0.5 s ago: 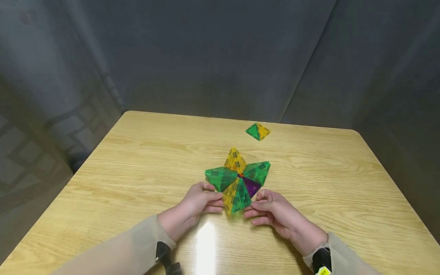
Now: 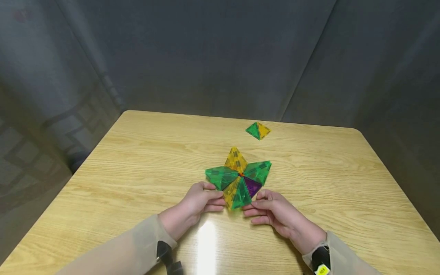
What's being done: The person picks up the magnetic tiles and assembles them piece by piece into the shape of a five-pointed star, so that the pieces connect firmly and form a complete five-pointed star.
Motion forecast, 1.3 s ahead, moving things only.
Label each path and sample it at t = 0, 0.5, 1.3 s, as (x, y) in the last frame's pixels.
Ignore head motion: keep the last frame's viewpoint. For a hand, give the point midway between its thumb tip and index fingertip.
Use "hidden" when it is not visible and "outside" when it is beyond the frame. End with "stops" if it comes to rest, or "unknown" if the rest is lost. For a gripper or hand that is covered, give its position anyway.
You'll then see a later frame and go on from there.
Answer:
yellow and green tile pyramid: (238, 194) (235, 194) (215, 178)
left hand: (222, 192) (221, 192) (201, 165)
right hand: (257, 204) (261, 202) (269, 188)

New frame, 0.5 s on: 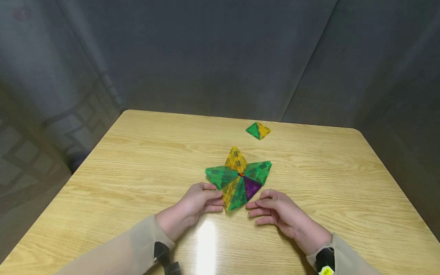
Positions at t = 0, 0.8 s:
yellow and green tile pyramid: (235, 194) (215, 178)
left hand: (221, 192) (201, 165)
right hand: (261, 202) (270, 188)

